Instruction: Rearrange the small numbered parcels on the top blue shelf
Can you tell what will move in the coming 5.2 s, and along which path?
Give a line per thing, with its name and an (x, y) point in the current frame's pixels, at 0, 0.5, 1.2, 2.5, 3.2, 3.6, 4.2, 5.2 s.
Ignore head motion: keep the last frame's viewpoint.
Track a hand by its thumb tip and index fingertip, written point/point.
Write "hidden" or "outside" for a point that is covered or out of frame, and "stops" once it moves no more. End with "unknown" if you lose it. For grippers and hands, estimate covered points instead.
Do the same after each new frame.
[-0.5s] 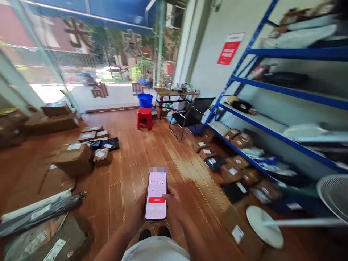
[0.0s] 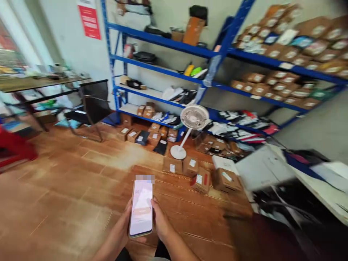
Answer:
smartphone: (142, 207) (243, 198) (283, 174) (280, 159) (280, 160) (280, 160) (281, 160) (283, 161)
left hand: (134, 204)/(137, 193) (213, 185)/(206, 183) (281, 175)/(270, 170) (280, 158)/(271, 156) (283, 157)/(269, 157) (282, 157)/(269, 157) (282, 158)/(271, 157) (285, 159)/(275, 159)
right hand: (151, 199)/(144, 197) (254, 193)/(234, 188) (292, 174)/(284, 173) (279, 154)/(279, 156) (294, 160)/(289, 154) (293, 162)/(288, 156) (297, 160)/(289, 155) (288, 165)/(285, 160)

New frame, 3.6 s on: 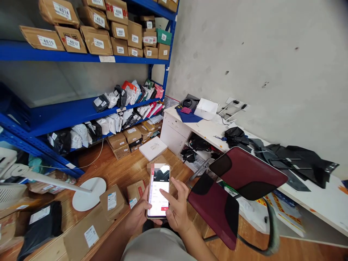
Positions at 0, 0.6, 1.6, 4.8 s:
smartphone: (159, 191) (161, 192) (163, 193) (178, 125)
right hand: (167, 210)/(160, 189) (169, 210)/(160, 189) (169, 200)/(164, 188) (179, 120)/(176, 124)

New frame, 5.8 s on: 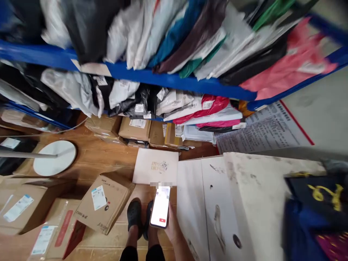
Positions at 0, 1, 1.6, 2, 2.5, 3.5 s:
smartphone: (160, 206) (162, 176) (162, 176) (163, 176) (163, 175) (150, 192)
right hand: (169, 200)/(158, 200) (167, 174)/(162, 173) (168, 174)/(162, 173) (169, 174)/(162, 172) (167, 174)/(163, 173) (150, 202)/(152, 186)

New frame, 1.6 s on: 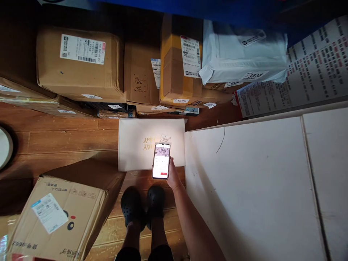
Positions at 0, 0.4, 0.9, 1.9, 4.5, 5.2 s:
smartphone: (162, 161) (162, 160) (162, 160) (133, 217) hidden hidden
left hand: (139, 201)/(137, 193) (142, 203)/(138, 195) (144, 203)/(135, 190) (151, 217)/(157, 216) unknown
right hand: (171, 157)/(161, 154) (172, 156)/(160, 154) (169, 158)/(162, 155) (133, 250)/(138, 196) unknown

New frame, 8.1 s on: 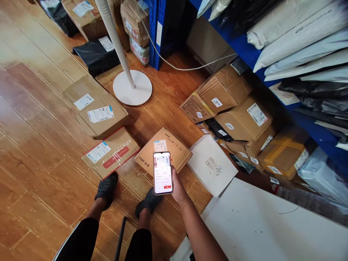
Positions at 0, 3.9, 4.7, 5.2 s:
smartphone: (163, 173) (134, 196) (129, 198) (113, 201)
right hand: (174, 168)/(164, 162) (133, 218)/(138, 184) (126, 223)/(133, 188) (102, 241)/(121, 189)

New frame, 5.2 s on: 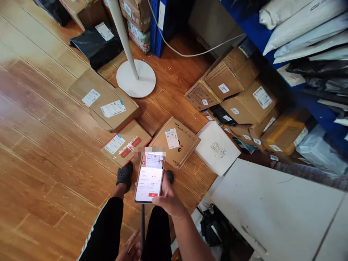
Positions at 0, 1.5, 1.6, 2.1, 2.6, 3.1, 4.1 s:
smartphone: (150, 178) (116, 249) (110, 232) (121, 150) (120, 134) (122, 132) (105, 139)
left hand: (125, 187)/(130, 186) (113, 242)/(117, 224) (111, 236)/(115, 221) (108, 156)/(110, 150) (107, 154)/(112, 149) (108, 152)/(110, 148) (106, 151)/(110, 148)
right hand: (151, 203)/(152, 170) outside/(129, 215) (110, 254)/(123, 203) (131, 149)/(127, 145) (128, 133)/(125, 130) (130, 131)/(126, 128) (96, 150)/(111, 135)

